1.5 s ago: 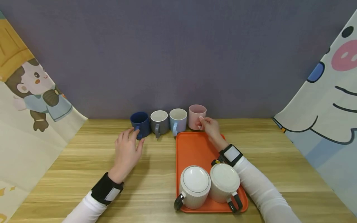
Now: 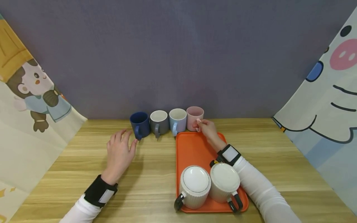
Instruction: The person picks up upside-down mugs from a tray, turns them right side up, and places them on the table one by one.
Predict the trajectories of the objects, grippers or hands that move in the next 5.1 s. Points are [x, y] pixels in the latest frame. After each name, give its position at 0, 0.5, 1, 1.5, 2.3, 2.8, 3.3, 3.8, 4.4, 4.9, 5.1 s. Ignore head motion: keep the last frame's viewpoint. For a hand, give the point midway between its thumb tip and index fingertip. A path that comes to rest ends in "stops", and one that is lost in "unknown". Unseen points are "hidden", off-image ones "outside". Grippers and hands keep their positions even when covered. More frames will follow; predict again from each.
left hand: [134, 137] [134, 137] [134, 138] [136, 135] [146, 131] [153, 130] [160, 130] [165, 130] [170, 131] stops
right hand: [198, 123] [198, 125] [197, 124] [200, 126] [217, 120] [227, 125] [233, 135] [235, 153] [238, 181] [245, 204] [243, 205]

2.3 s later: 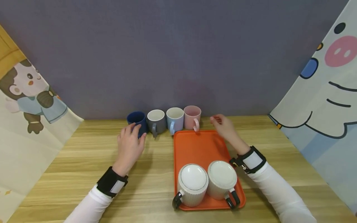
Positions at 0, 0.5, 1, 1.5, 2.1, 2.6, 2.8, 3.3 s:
left hand: [143, 130] [150, 129] [158, 129] [163, 129] [168, 130] stops
right hand: [214, 118] [224, 123] [230, 133] [232, 151] [236, 178] [243, 201] [241, 202] unknown

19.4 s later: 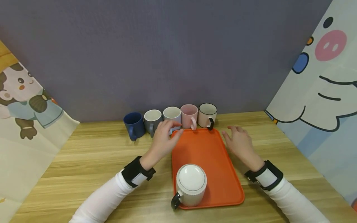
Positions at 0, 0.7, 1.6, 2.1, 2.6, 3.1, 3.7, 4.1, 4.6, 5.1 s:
white ribbed mug with black handle: [191, 185] [191, 185] [191, 185] [191, 185] [192, 183] [192, 184] [192, 183] [193, 176] [190, 158] [188, 145]

